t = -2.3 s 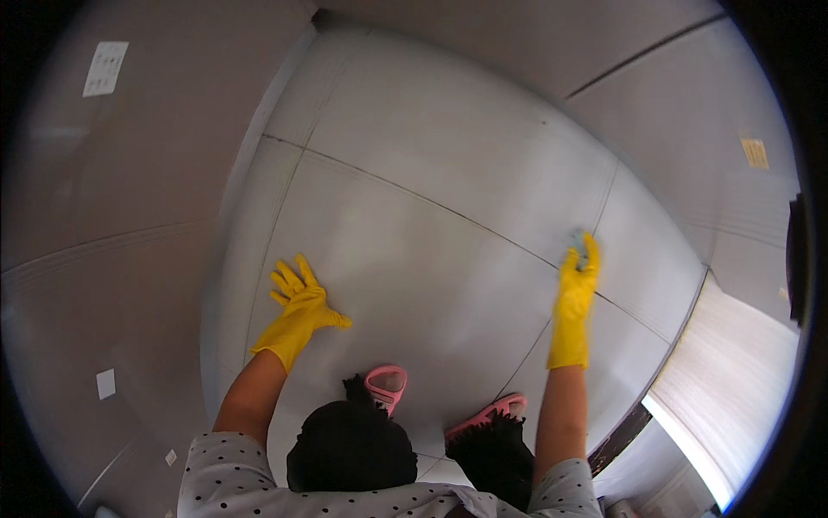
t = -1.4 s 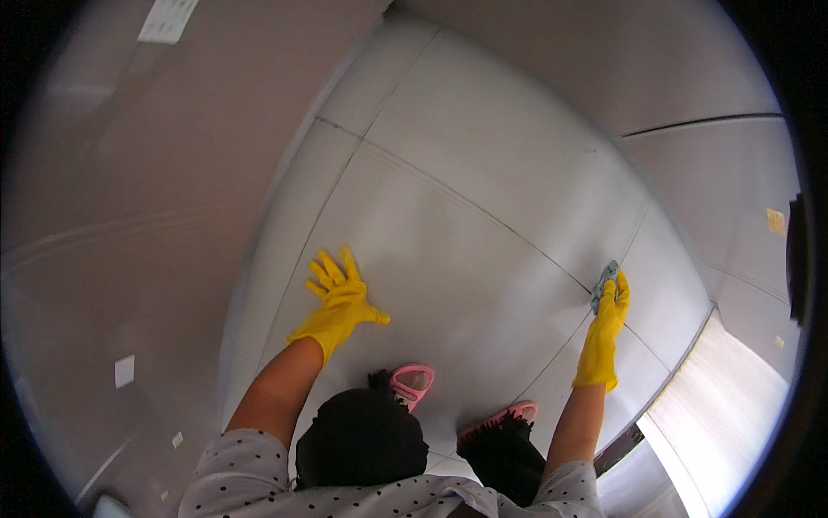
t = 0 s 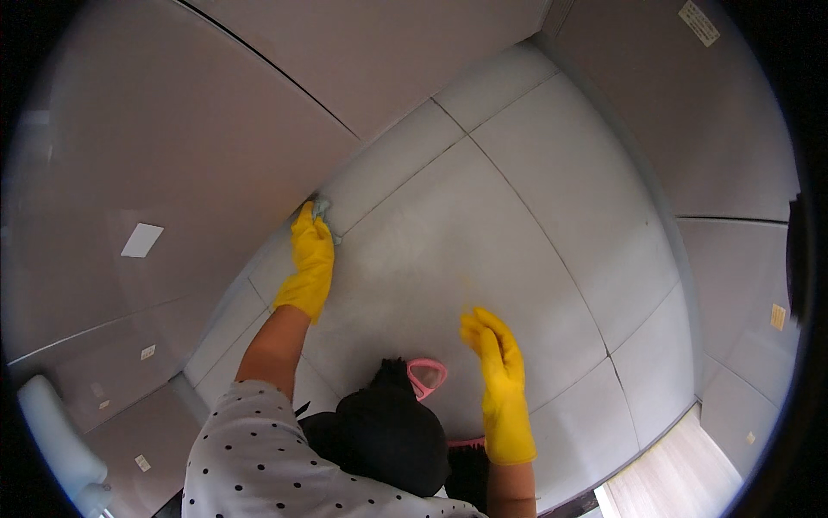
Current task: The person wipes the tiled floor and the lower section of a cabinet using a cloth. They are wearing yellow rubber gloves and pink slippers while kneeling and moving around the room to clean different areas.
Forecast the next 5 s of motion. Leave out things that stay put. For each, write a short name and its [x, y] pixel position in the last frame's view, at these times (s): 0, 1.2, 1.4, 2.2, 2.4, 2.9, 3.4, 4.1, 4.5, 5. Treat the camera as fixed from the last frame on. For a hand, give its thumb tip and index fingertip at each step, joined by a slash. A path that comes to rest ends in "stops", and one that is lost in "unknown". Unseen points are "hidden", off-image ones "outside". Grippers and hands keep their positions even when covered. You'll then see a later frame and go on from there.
light blue cleaning cloth: [322, 214] [588, 258] [511, 206] [526, 169] [601, 201] [565, 232] [594, 301] hidden hidden hidden
left hand: [332, 208]/[327, 194] [486, 185]/[492, 163] [481, 186]/[486, 163] [488, 186]/[492, 162] [481, 185]/[486, 161] [487, 186]/[491, 161] [481, 185]/[485, 160] [486, 186]/[491, 161] [489, 186]/[494, 162] [492, 187]/[498, 163]
right hand: [485, 330]/[479, 313] [567, 258]/[580, 242] [497, 220]/[497, 201] [513, 174]/[516, 148] [581, 217]/[591, 199] [547, 244]/[556, 229] [582, 302]/[588, 294] [577, 301]/[577, 299] [571, 303]/[569, 302] [579, 276]/[577, 272]

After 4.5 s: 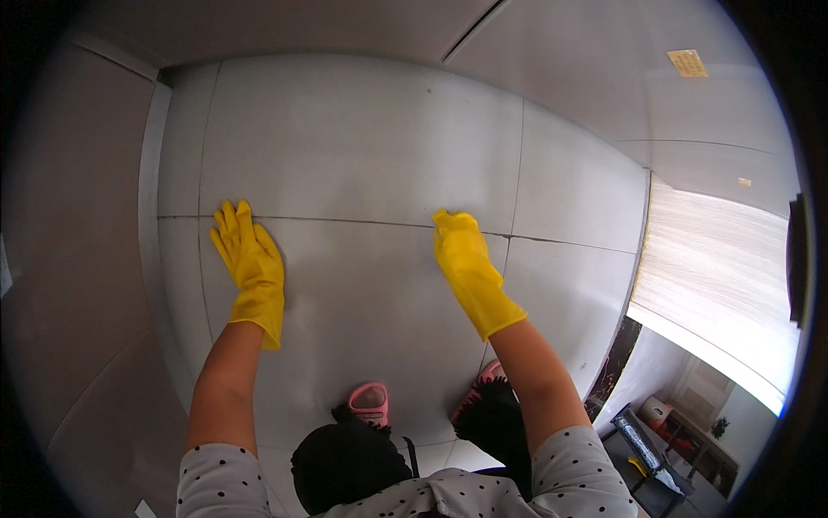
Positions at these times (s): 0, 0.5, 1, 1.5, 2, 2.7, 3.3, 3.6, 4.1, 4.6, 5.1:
light blue cleaning cloth: hidden hidden hidden [491, 229] [486, 247] [250, 99] [506, 104] [311, 100] [446, 85] [396, 78] [488, 87]
right hand: [432, 223]/[431, 221] [417, 194]/[413, 191] [473, 180]/[477, 164] [503, 227]/[509, 208] [481, 257]/[483, 232] [251, 126]/[244, 113] [487, 100]/[494, 90] [312, 108]/[313, 84] [451, 91]/[454, 80] [379, 77]/[391, 66] [446, 91]/[450, 83]

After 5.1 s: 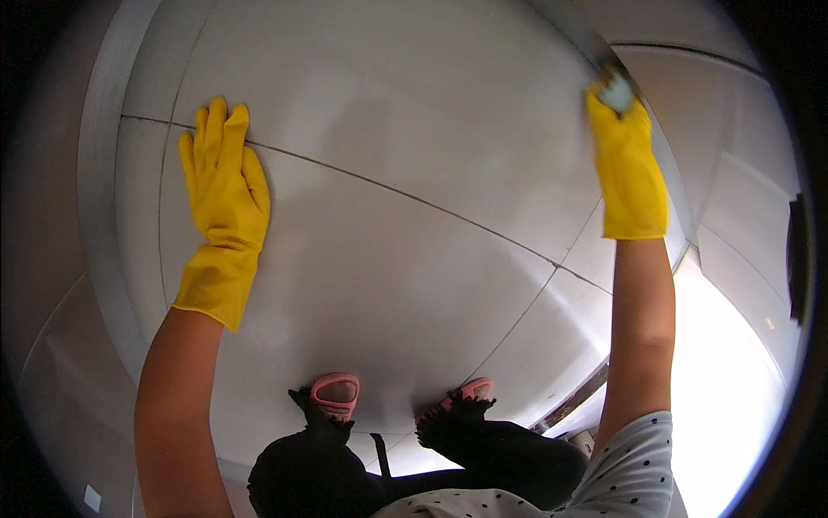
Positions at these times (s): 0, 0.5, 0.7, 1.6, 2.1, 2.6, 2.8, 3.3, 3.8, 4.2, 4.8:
light blue cleaning cloth: [616, 92] [569, 52] outside outside outside [314, 2] [142, 113] [116, 125] [121, 199] outside outside
right hand: [567, 68]/[571, 59] [534, 19]/[533, 10] outside outside outside outside [146, 102]/[159, 70] [110, 115]/[126, 90] [117, 159]/[133, 138] outside outside

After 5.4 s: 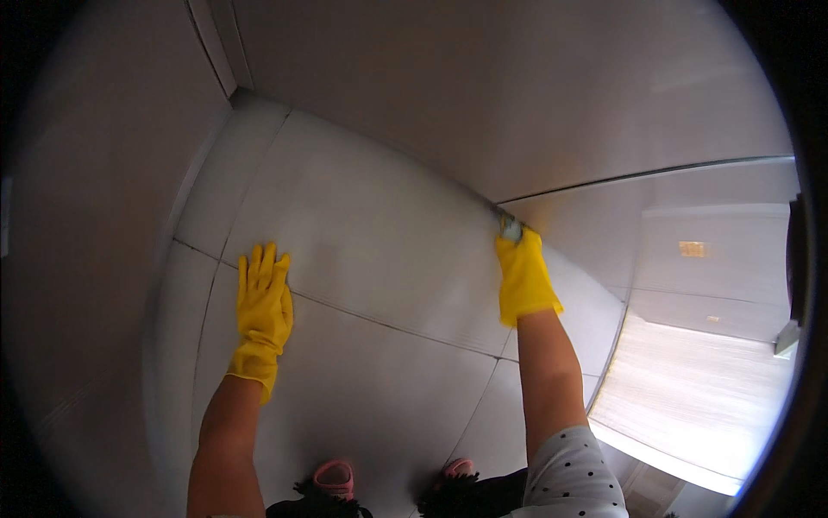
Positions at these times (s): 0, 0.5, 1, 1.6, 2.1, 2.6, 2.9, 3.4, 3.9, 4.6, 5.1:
light blue cleaning cloth: [511, 229] [538, 327] [535, 384] [493, 412] [516, 418] [456, 406] [629, 267] hidden hidden hidden hidden
left hand: [281, 281]/[282, 256] [278, 271]/[276, 248] [477, 413]/[482, 369] [466, 412]/[471, 394] [464, 445]/[467, 397] [437, 378]/[454, 373] [313, 307]/[289, 280] [283, 315]/[264, 289] [286, 317]/[269, 292] [280, 319]/[264, 295] [277, 320]/[261, 295]
right hand: [515, 213]/[506, 210] [557, 353]/[533, 296] [523, 409]/[548, 356] [506, 442]/[495, 397] [491, 431]/[515, 387] [444, 428]/[453, 402] [614, 267]/[652, 213] unknown

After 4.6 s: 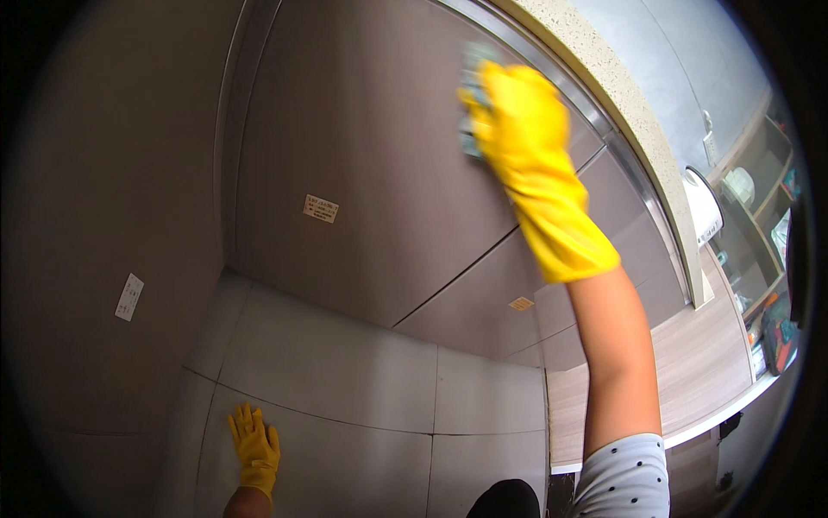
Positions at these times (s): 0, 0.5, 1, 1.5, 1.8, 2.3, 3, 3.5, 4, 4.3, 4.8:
light blue cleaning cloth: [476, 101] [420, 155] [403, 174] [427, 249] [448, 253] [444, 253] [481, 233] [365, 285] [311, 251] [358, 220] [381, 272]
right hand: [475, 102]/[481, 95] [426, 159]/[433, 161] [411, 170]/[417, 175] [438, 256]/[439, 251] [456, 258]/[456, 250] [458, 250]/[462, 251] [476, 236]/[479, 234] [373, 292]/[373, 287] [336, 264]/[339, 260] [365, 242]/[365, 237] [384, 289]/[385, 285]

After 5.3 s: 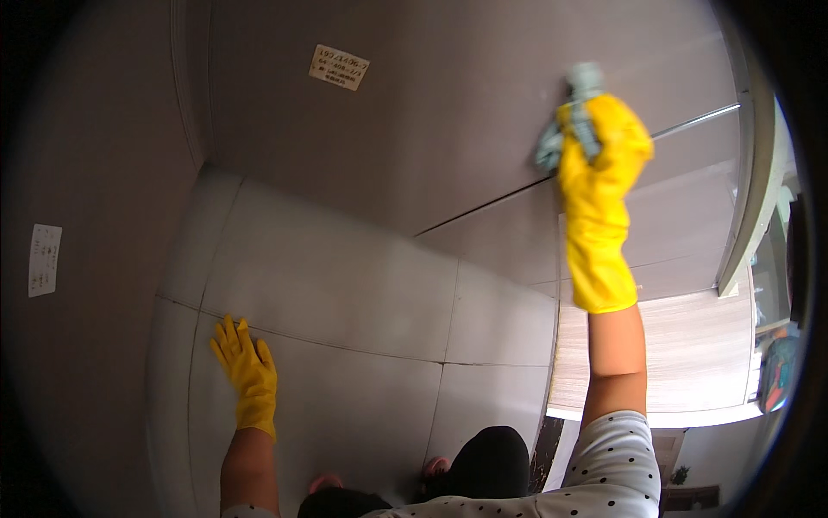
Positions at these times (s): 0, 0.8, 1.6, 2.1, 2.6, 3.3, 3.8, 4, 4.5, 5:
light blue cleaning cloth: [573, 119] [616, 102] [480, 210] [541, 195] [549, 183] [524, 182] [528, 198] [527, 198] [515, 158] [472, 147]
right hand: [551, 129]/[549, 116] [605, 112]/[617, 98] [467, 208]/[480, 180] [538, 181]/[569, 142] [540, 174]/[558, 144] [526, 169]/[548, 136] [526, 181]/[551, 141] [528, 182]/[555, 141] [517, 142]/[540, 95] [476, 131]/[499, 86]

